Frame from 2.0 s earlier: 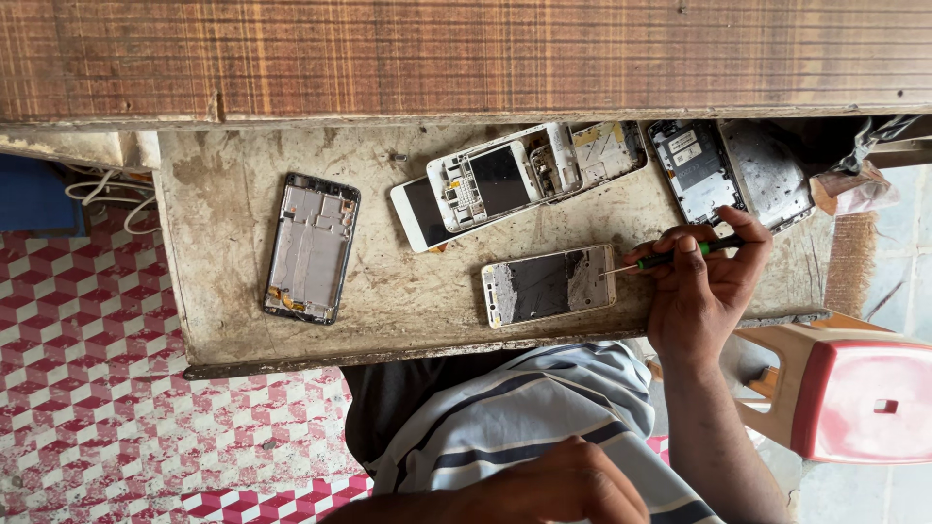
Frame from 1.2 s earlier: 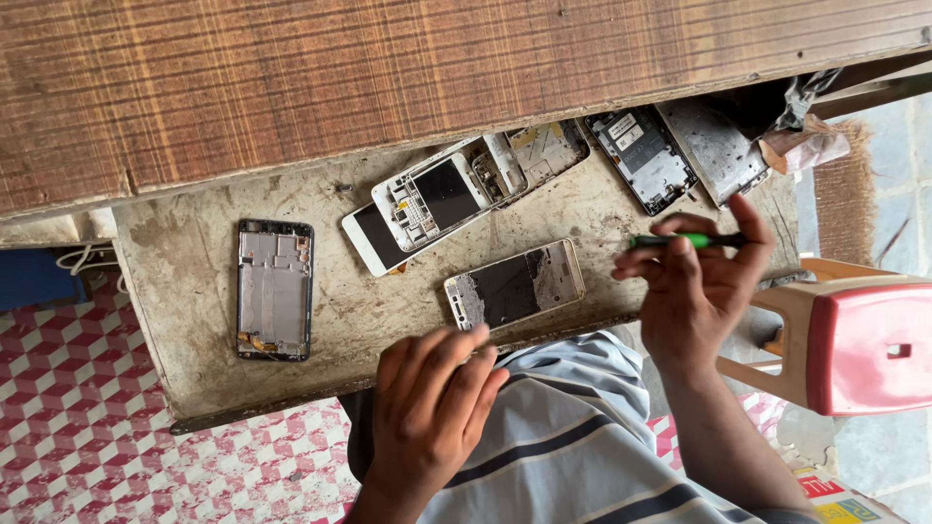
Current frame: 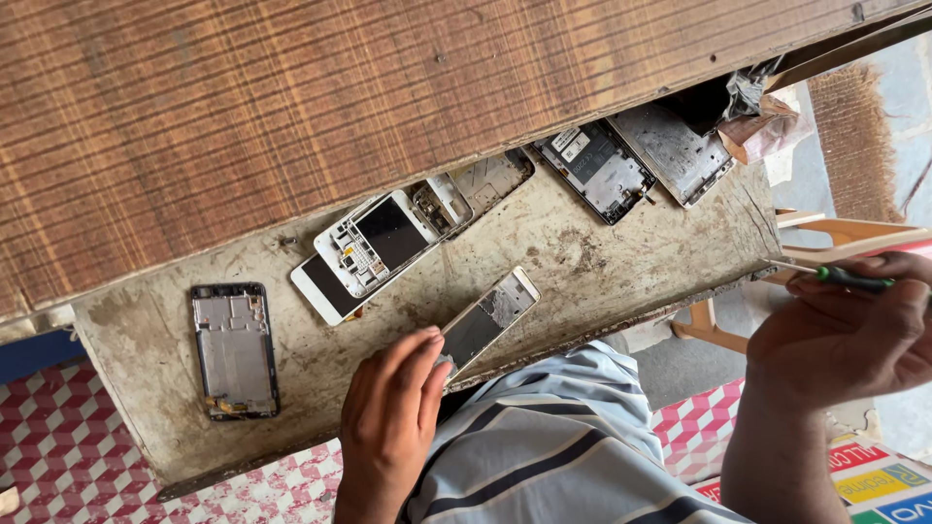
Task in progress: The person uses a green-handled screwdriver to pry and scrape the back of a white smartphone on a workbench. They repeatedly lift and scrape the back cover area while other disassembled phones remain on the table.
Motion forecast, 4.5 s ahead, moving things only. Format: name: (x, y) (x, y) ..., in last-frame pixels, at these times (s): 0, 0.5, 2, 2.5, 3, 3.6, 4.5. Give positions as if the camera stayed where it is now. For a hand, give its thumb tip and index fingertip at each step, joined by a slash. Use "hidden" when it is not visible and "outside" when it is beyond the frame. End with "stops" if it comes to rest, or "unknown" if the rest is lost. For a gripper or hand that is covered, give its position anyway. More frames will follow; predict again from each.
green-handled screwdriver: (856, 281) (866, 287) (632, 227) (623, 226) (616, 226) (647, 245) (572, 323)
white smartphone with peeling black backing: (478, 326) (468, 321) (491, 304) (491, 304) (491, 304) (491, 304) (497, 312)
left hand: (448, 364)/(433, 335) (416, 351)/(403, 336) (280, 382)/(179, 380) (219, 396)/(51, 414) (240, 381)/(67, 407) (248, 365)/(140, 381) (514, 360)/(497, 317)
right hand: (920, 291)/(854, 291) (914, 293)/outside (660, 223)/(634, 226) unknown

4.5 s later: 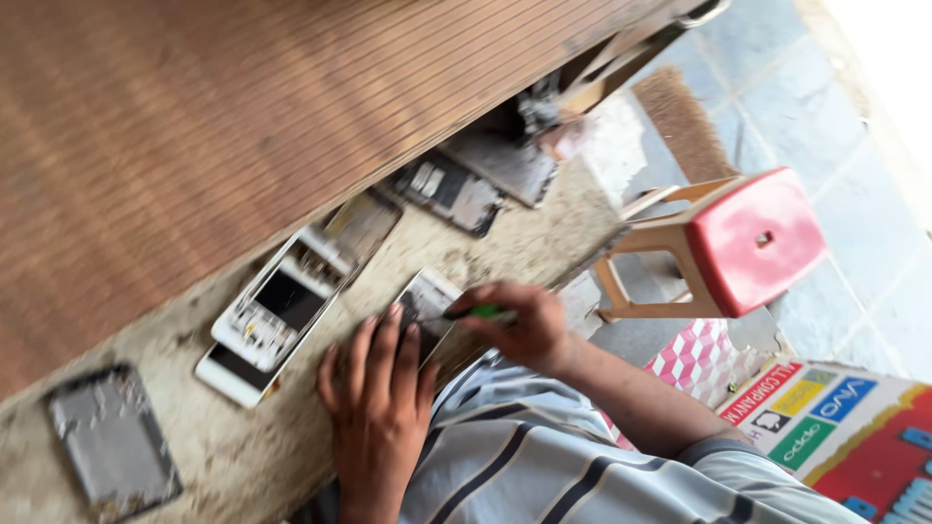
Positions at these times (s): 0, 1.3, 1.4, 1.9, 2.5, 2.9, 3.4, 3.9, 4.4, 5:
green-handled screwdriver: (472, 313) (443, 336) (437, 338) (443, 341) (447, 334) (451, 338) (450, 332) (449, 338) (451, 341) (439, 322)
left hand: (435, 362)/(408, 330) (422, 369)/(401, 343) stops
right hand: (467, 320)/(481, 293) (474, 372)/(450, 341) (463, 364)/(440, 336) (470, 370)/(439, 336) (467, 362)/(445, 333) (467, 359)/(444, 334) (465, 357)/(446, 331) (467, 366)/(443, 336) (466, 373)/(445, 337) (451, 348)/(436, 323)

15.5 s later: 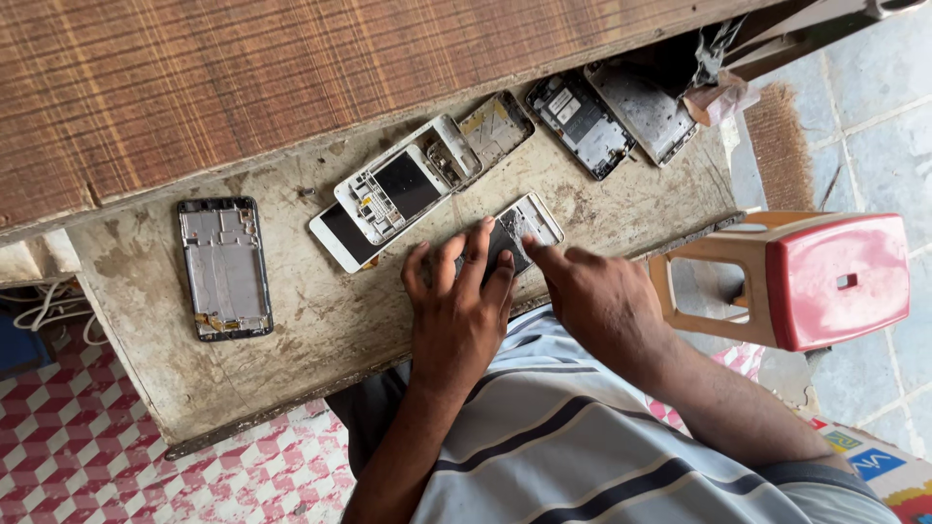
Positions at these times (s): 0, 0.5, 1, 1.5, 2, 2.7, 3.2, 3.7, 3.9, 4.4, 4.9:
green-handled screwdriver: (533, 246) (530, 245) (532, 251) (521, 230) (529, 239) (526, 231) (521, 227) (563, 277) (606, 291) (679, 230) (712, 213)
white smartphone with peeling black backing: (505, 245) (506, 244) (503, 247) (503, 247) (503, 242) (502, 250) (503, 248) (499, 258) (488, 260) (468, 256) (458, 253)
left hand: (511, 273)/(502, 256) (511, 275)/(503, 255) (509, 275)/(500, 256) (508, 274)/(499, 257) (507, 272)/(499, 257) (511, 277)/(502, 260) (514, 276)/(504, 258) (513, 286)/(506, 260) (503, 287)/(491, 265) (474, 282)/(465, 257) (467, 281)/(455, 256)
right hand: (553, 280)/(527, 238) (548, 276)/(527, 241) (547, 280)/(524, 241) (538, 264)/(517, 226) (545, 268)/(522, 236) (549, 260)/(521, 224) (536, 252)/(513, 218) (573, 286)/(539, 260) (625, 277)/(580, 258) (664, 217)/(656, 199) (737, 204)/(682, 170)

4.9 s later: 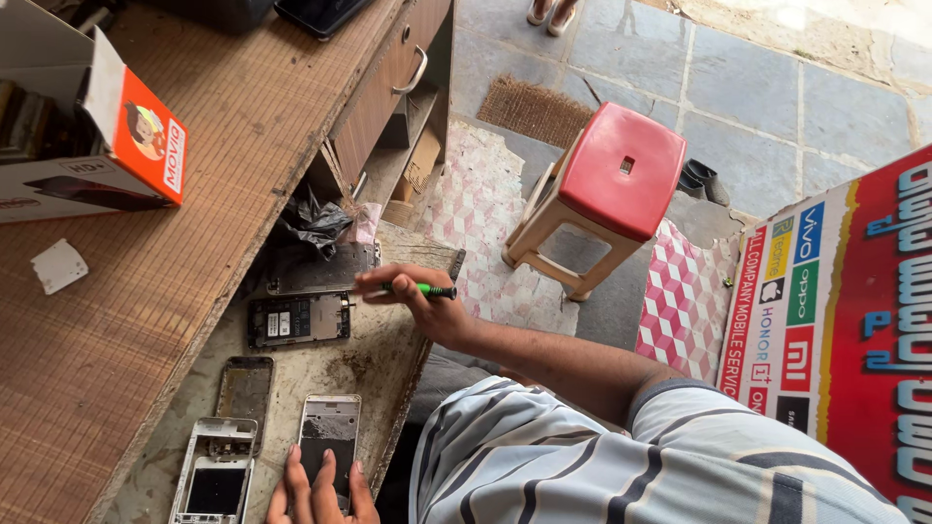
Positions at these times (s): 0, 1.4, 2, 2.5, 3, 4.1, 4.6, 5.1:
green-handled screwdriver: (408, 288) (404, 282) (381, 360) (361, 335) (314, 375) (316, 370) (316, 373) (315, 360)
right hand: (405, 277)/(368, 282) (414, 257)/(381, 283) (358, 381)/(348, 374) (362, 364)/(358, 282) (324, 393)/(298, 345) (323, 388)/(302, 339) (320, 394)/(303, 345) (318, 387)/(300, 326)

